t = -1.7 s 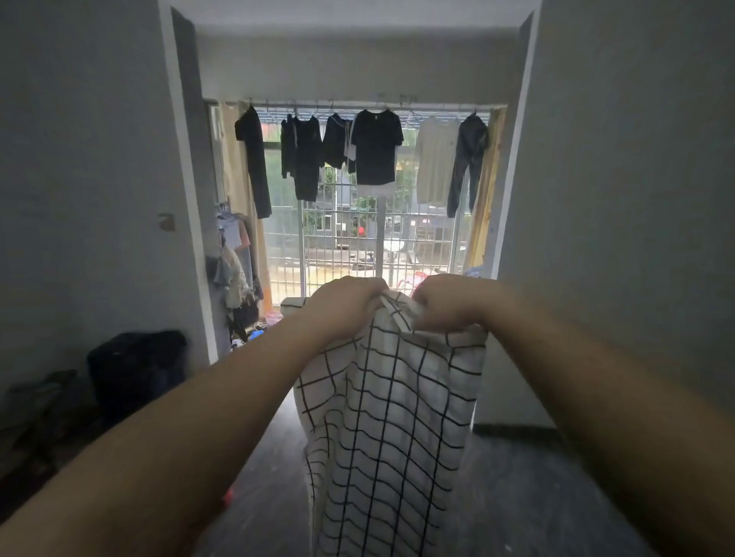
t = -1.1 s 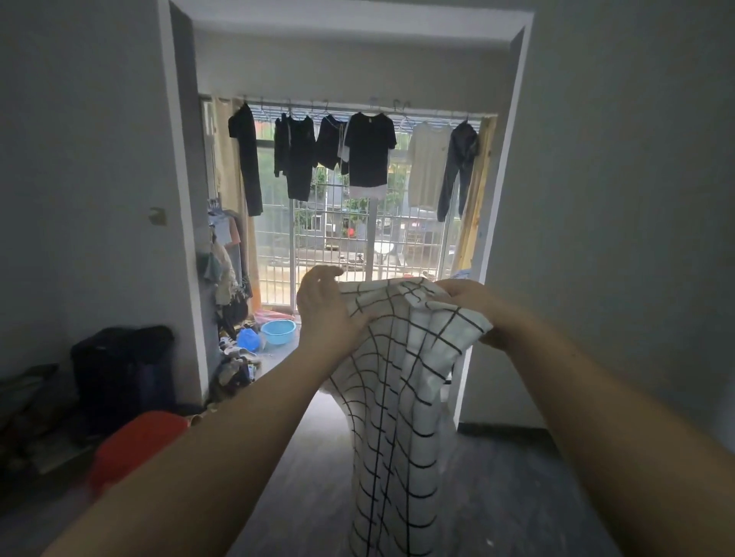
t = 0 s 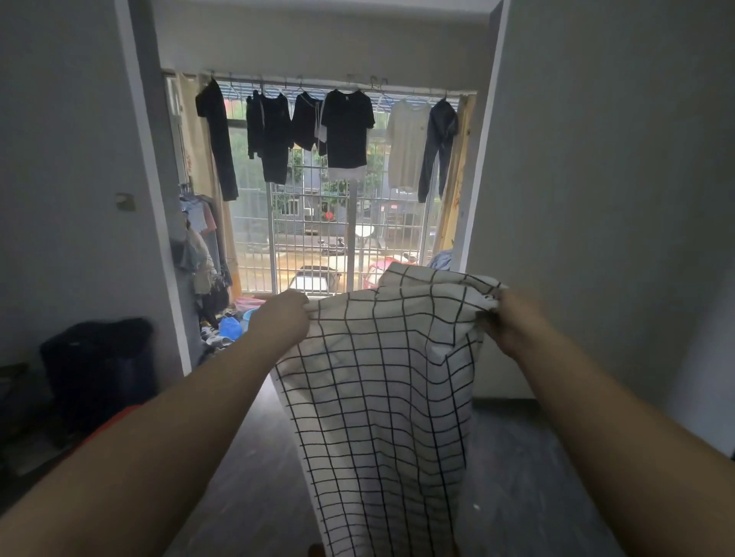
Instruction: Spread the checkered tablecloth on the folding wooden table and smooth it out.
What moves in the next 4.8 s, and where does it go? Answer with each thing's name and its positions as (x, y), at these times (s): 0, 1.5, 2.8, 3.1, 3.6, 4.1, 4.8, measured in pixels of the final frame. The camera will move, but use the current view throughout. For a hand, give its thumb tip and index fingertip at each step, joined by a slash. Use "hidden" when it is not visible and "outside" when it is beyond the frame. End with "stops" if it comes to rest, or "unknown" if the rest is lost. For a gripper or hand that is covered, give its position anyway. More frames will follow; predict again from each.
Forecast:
white checkered tablecloth: (388, 408) (441, 422) (374, 389) (379, 365) (409, 291) (396, 363) (406, 479)
left hand: (295, 317)/(303, 320) (394, 326)/(392, 322) (307, 280)/(322, 273) (324, 267)/(330, 266) (336, 208)/(345, 204) (343, 337)/(355, 332) (311, 483)/(324, 479)
right hand: (487, 300)/(478, 290) (511, 297)/(520, 259) (453, 332)/(455, 329) (460, 287)/(460, 292) (494, 216)/(481, 214) (488, 341)/(477, 334) (480, 474)/(476, 475)

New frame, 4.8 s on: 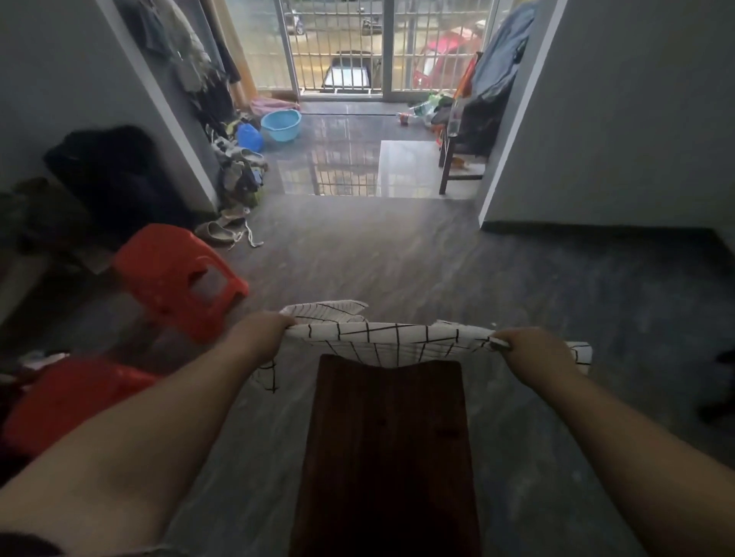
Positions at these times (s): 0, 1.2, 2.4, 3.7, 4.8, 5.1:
white checkered tablecloth: (396, 342) (362, 494) (386, 511) (389, 469) (403, 483) (392, 479)
left hand: (282, 339)/(299, 333) outside/(261, 546) outside outside outside outside
right hand: (493, 345)/(488, 343) outside outside outside outside outside

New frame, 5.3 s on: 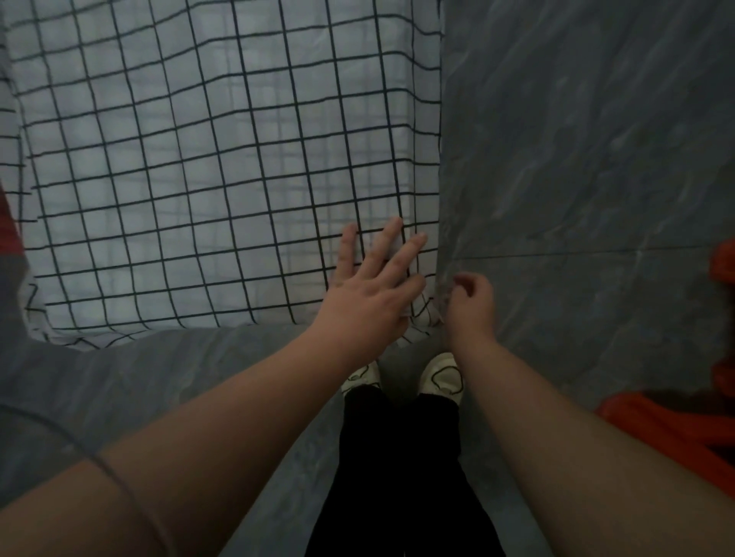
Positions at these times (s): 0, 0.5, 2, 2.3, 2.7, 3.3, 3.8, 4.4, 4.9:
white checkered tablecloth: (227, 147) (219, 150) (260, 119) (261, 112) (269, 91) (258, 102) (235, 104) (267, 82) (215, 64)
left hand: (397, 313)/(408, 284) (400, 312)/(405, 279) (266, 211)/(248, 161) (199, 222)/(170, 160) (85, 264)/(62, 219) (70, 315)/(67, 300) (44, 333)/(42, 344) (122, 328)/(134, 293) outside
right hand: (454, 289)/(449, 278) (409, 312)/(402, 288) (395, 203)/(402, 142) (274, 213)/(257, 150) (148, 248)/(138, 187) (50, 303)/(39, 260) (75, 303)/(57, 260) (86, 304)/(57, 259) outside

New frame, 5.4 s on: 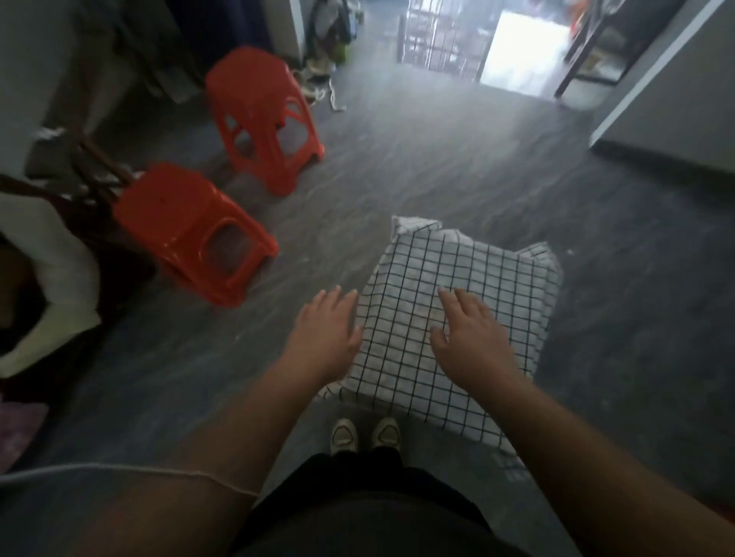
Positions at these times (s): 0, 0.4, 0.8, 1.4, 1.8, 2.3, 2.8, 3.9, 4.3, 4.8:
white checkered tablecloth: (450, 327) (450, 327) (450, 327) (450, 327) (450, 327) (450, 327) (450, 327) (450, 327) (450, 327) (453, 311)
left hand: (359, 321)/(351, 285) (355, 294)/(348, 251) (283, 230)/(284, 194) (215, 110)/(229, 83) (301, 51)/(319, 29) (435, 10)/outside (532, 12)/(564, 16) (504, 156)/(510, 187) (483, 186)/(477, 212) (424, 226)/(417, 237)
right hand: (433, 321)/(445, 282) (427, 308)/(445, 262) (330, 232)/(353, 198) (256, 112)/(287, 91) (341, 72)/(371, 60) (455, 32)/(485, 26) (520, 31)/(551, 46) (462, 138)/(447, 174) (451, 159)/(431, 182) (409, 225)/(403, 221)

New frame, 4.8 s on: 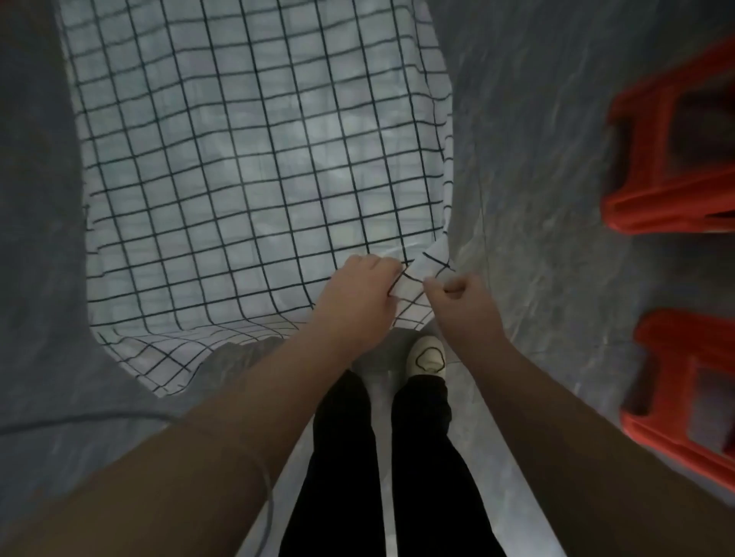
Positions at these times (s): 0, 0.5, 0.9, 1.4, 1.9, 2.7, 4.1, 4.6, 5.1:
white checkered tablecloth: (262, 161) (271, 159) (270, 158) (254, 144) (247, 128) (214, 123) (193, 102) (181, 98) (201, 102)
left hand: (393, 293)/(397, 265) (411, 300)/(431, 283) (389, 303)/(411, 258) (392, 292)/(399, 232) (347, 301)/(350, 235) (189, 282)/(180, 240) (74, 171)/(136, 193) (94, 192)/(93, 216) (126, 211)/(139, 223)
right hand: (427, 278)/(443, 289) (481, 290)/(472, 290) (488, 331)/(495, 314) (424, 297)/(419, 277) (421, 289)/(421, 225) (282, 259)/(267, 213) (151, 204)/(139, 162) stops

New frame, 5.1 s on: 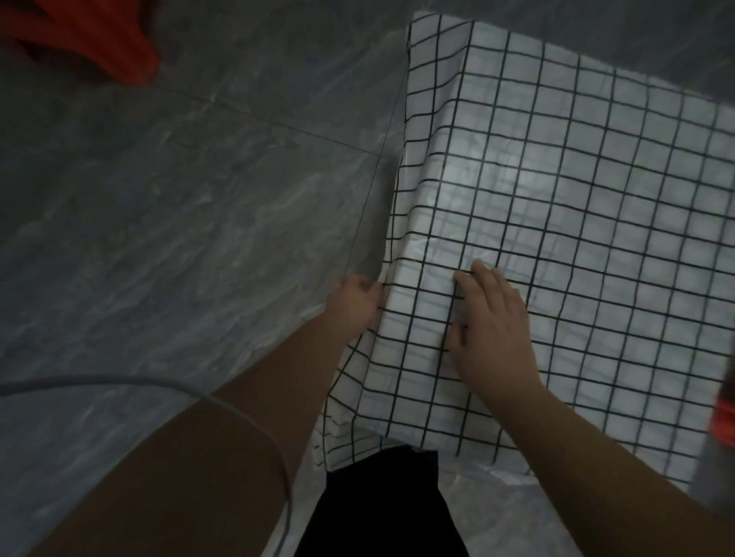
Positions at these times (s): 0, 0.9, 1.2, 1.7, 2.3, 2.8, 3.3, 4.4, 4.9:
white checkered tablecloth: (551, 253) (541, 314) (539, 320) (509, 321) (498, 329) (512, 318) (516, 326) (536, 316) (584, 350)
left hand: (379, 282)/(369, 288) (370, 422)/(356, 366) (327, 444)/(310, 390) (341, 396)/(350, 379) (304, 398)/(303, 382) (352, 411)/(355, 382) (312, 417)/(305, 393) (352, 409)/(354, 390) (352, 428)/(339, 360)
right hand: (460, 323)/(463, 276) (403, 419)/(400, 369) (397, 421)/(396, 369) (397, 422)/(398, 366) (397, 419)/(400, 364) (398, 421)/(399, 365) (398, 420)/(400, 365) (396, 423)/(396, 365) (435, 412)/(417, 373)

